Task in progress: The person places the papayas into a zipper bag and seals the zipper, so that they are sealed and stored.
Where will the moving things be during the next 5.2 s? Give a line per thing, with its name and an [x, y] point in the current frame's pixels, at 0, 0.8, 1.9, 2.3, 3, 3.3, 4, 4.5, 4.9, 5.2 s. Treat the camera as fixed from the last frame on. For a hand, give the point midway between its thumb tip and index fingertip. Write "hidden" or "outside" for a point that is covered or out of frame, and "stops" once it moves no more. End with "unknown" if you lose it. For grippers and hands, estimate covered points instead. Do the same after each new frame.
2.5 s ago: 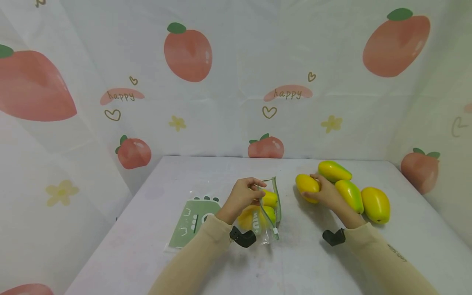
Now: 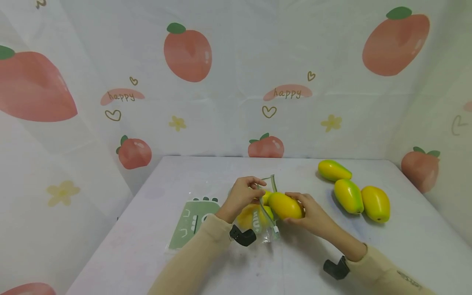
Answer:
yellow papaya: [285, 206] [275, 206] [268, 206] stops
right hand: [284, 208] [275, 207] [271, 207] [274, 204] [285, 193] [299, 181] [343, 169] [348, 176] [345, 180] [344, 184]

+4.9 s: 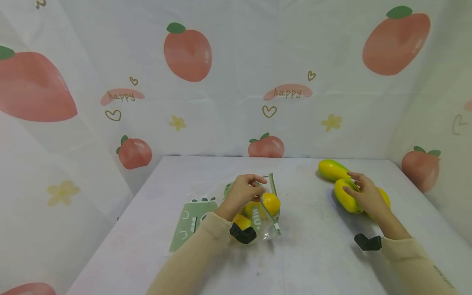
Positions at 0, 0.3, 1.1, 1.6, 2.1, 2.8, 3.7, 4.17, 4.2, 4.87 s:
yellow-green papaya: [348, 196] [344, 195] [327, 197] [326, 196] [321, 190] [306, 195] [285, 207] [278, 209] [278, 209] [269, 211]
right hand: [345, 179] [345, 184] [329, 196] [327, 194] [322, 190] [307, 195] [285, 209] [280, 211] [280, 210] [278, 207]

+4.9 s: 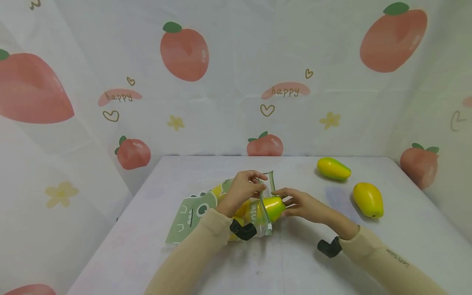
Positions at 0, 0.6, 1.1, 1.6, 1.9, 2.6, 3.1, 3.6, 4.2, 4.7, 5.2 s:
yellow-green papaya: [268, 210] [262, 210] [259, 213] stops
right hand: [276, 206] [273, 207] [269, 210] [274, 209] [280, 201] [310, 179] [347, 168] [371, 175] [375, 192] [369, 191] [363, 189]

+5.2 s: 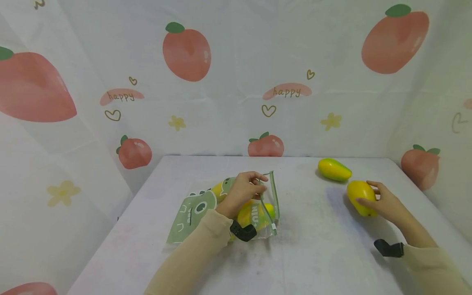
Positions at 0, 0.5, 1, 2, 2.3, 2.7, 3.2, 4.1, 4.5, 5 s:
yellow papaya: [362, 198] [347, 183] [319, 184] [282, 211] [279, 207] [273, 202] [269, 199] [266, 194] stops
right hand: [364, 190] [349, 176] [320, 179] [281, 208] [277, 206] [273, 203] [271, 200] [268, 194] [264, 194] [270, 190]

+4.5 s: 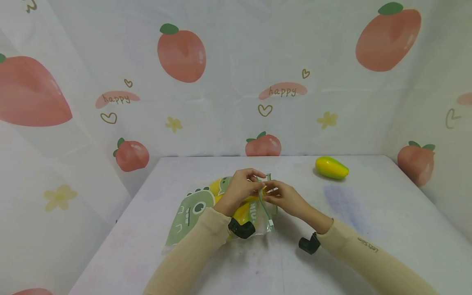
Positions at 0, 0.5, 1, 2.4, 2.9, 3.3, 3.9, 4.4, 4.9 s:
yellow-green papaya: [332, 168] [332, 168] [332, 168] [331, 168] [331, 167] [330, 168] [320, 158] [309, 159] [295, 176]
right hand: [262, 193] [268, 190] [294, 168] [338, 165] [335, 168] [334, 168] [323, 158] [311, 159] [298, 178]

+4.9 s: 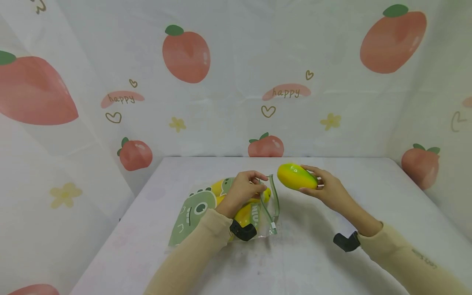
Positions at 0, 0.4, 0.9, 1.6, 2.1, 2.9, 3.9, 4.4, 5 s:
yellow-green papaya: [297, 177] [284, 202] [280, 209] [270, 207] [265, 206] [261, 205] stops
right hand: [300, 179] [288, 204] [281, 210] [273, 208] [274, 204] [268, 204] [267, 201] [270, 198] [284, 182]

